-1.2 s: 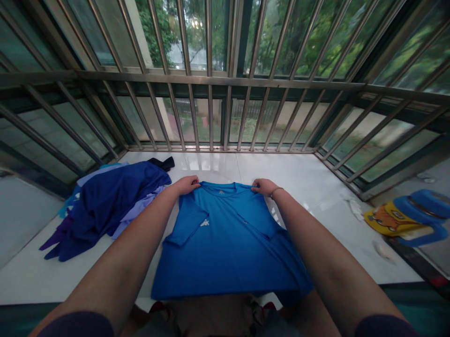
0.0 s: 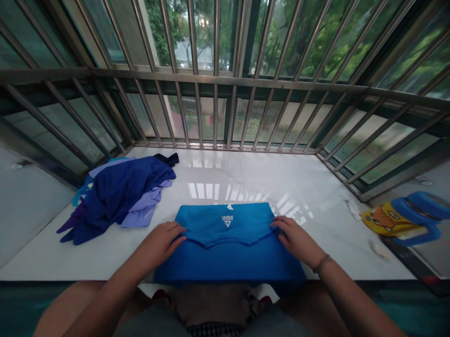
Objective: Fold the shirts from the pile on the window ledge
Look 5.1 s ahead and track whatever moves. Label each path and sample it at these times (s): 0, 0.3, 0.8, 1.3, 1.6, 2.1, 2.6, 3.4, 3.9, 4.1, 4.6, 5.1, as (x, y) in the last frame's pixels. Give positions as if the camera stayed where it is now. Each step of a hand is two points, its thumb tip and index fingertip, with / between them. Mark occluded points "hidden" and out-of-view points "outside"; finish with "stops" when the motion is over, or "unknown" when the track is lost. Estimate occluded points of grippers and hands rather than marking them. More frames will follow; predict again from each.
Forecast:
bright blue T-shirt: (226, 243) (226, 246) (227, 245) (227, 245) (227, 245) (227, 234) (227, 242) (229, 243) (230, 242) (231, 244) (229, 270) (228, 237)
left hand: (183, 236)/(187, 233) (181, 208)/(182, 206) (189, 214)/(185, 207) (183, 219)/(182, 207) (187, 211)/(187, 204) (194, 180)/(192, 179) (181, 234)/(184, 234) (180, 245)/(183, 233) (164, 279)/(156, 272) (169, 278)/(160, 283) (151, 289)/(148, 268) (165, 222)/(166, 218)
right hand: (281, 232)/(270, 225) (269, 209)/(262, 206) (268, 208)/(270, 203) (271, 209)/(270, 207) (265, 206)/(262, 200) (266, 183)/(264, 182) (277, 238)/(270, 234) (284, 244)/(280, 238) (295, 285)/(306, 287) (287, 283)/(299, 280) (316, 303)/(312, 303) (305, 239)/(302, 233)

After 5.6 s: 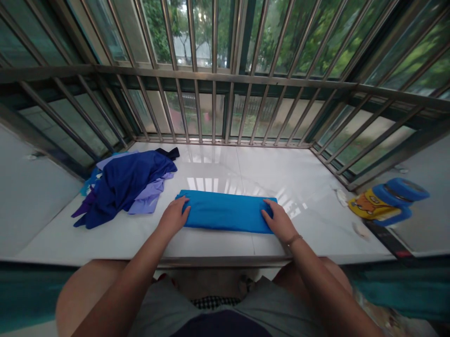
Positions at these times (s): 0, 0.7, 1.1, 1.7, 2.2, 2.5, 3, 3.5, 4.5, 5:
bright blue T-shirt: (228, 212) (227, 212) (236, 185) (238, 212) (238, 214) (237, 214) (239, 216) (240, 217) (227, 218) (230, 218)
left hand: (189, 206)/(189, 200) (190, 203)/(186, 196) (182, 195)/(186, 194) (183, 231)/(188, 230) (186, 221)/(183, 219) (190, 213)/(185, 221) (188, 224)/(183, 233) (189, 224)/(185, 220) (208, 201)/(213, 206) (210, 201)/(210, 204)
right hand: (262, 209)/(263, 200) (266, 204)/(266, 203) (291, 198)/(285, 193) (297, 235)/(288, 229) (280, 227)/(278, 222) (283, 224)/(280, 223) (287, 228)/(284, 223) (293, 224)/(294, 228) (245, 202)/(246, 196) (208, 236)/(202, 233)

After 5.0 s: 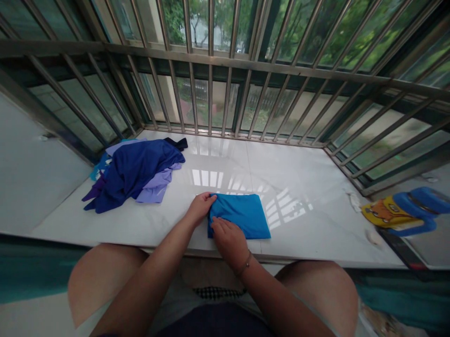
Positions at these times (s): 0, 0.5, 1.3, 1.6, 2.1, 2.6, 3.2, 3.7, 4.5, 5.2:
bright blue T-shirt: (240, 215) (241, 212) (292, 198) (330, 192) (348, 195) (356, 211) stops
navy polo shirt: (132, 169) (132, 169) (132, 169) (132, 169) (132, 169) (132, 169) (132, 169) (134, 166) (239, 283) (254, 307)
left hand: (218, 196)/(218, 198) (217, 201)/(221, 198) (212, 215)/(210, 203) (216, 218)/(211, 203) (216, 219)/(211, 202) (216, 218)/(212, 202) (203, 209)/(204, 204) (125, 181)/(116, 184) outside/(222, 241) (217, 265)/(218, 253)
right hand: (215, 230)/(209, 227) (217, 237)/(213, 232) (281, 208)/(276, 197) (317, 200)/(317, 191) (302, 192)/(306, 188) (303, 201)/(304, 195) (254, 224)/(256, 212) (257, 224)/(256, 213) (249, 279)/(233, 271) (309, 301)/(266, 278)

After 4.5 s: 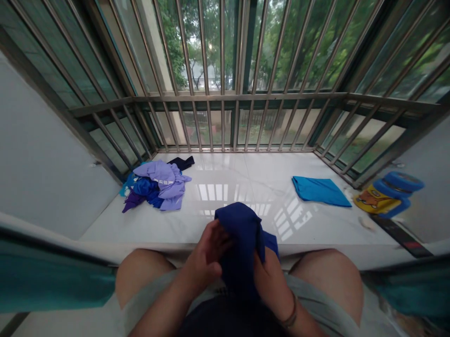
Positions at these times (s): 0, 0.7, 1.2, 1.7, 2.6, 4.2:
navy polo shirt: (240, 248) (253, 265) (240, 238) (250, 247) (208, 259) (229, 203)
left hand: (221, 267)/(225, 220) (223, 237)/(225, 236) (188, 219)/(190, 213) (208, 223)/(202, 213) (199, 237)/(207, 228) unknown
right hand: (248, 245)/(237, 247) (285, 246)/(260, 244) (292, 223)/(285, 227) (286, 228)/(277, 225) (222, 292)/(214, 244) (302, 193)/(298, 186)

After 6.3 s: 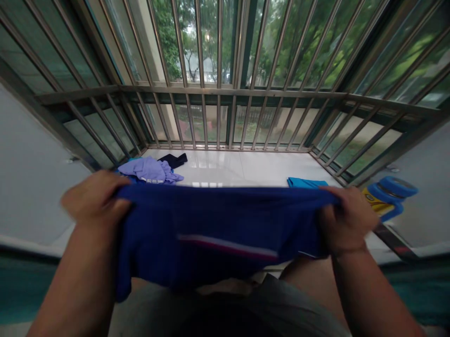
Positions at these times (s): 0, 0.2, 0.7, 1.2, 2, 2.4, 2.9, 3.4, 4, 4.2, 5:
navy polo shirt: (221, 232) (226, 214) (231, 210) (229, 213) stops
left hand: (132, 188)/(134, 179) (181, 147)/(175, 133) (211, 209)/(207, 198) (201, 231)/(198, 215) (181, 195)/(171, 196) (180, 196)/(176, 197) (179, 197)/(177, 199) (181, 191)/(179, 190) (188, 210)/(184, 203) (187, 209)/(186, 203) (180, 208)/(185, 200)
right hand: (319, 193)/(315, 187) (277, 145)/(281, 143) (249, 215)/(250, 205) (256, 232)/(256, 223) unknown

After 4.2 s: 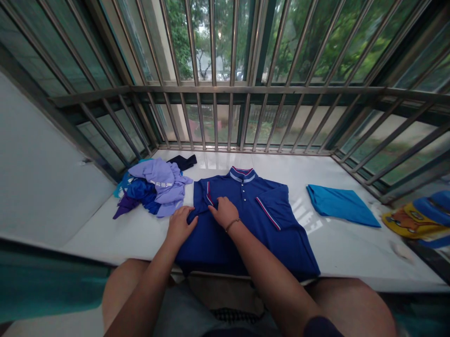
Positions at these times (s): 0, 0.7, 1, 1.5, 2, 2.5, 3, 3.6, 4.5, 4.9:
left hand: (196, 216)/(195, 210) (189, 215)/(194, 206) (189, 215)/(197, 212) (189, 216)/(195, 213) (191, 216)/(195, 213) (189, 214)/(193, 212) (189, 215)/(193, 214) (190, 211)/(191, 215) (213, 190)/(205, 181) (211, 189)/(204, 180)
right hand: (210, 207)/(216, 203) (213, 210)/(216, 216) (213, 196)/(218, 193) (223, 200)/(227, 199) (207, 184)/(212, 182) (216, 184)/(216, 184) (205, 180)/(205, 180) (200, 225)/(203, 219) (210, 253)/(208, 232) (295, 227)/(297, 222)

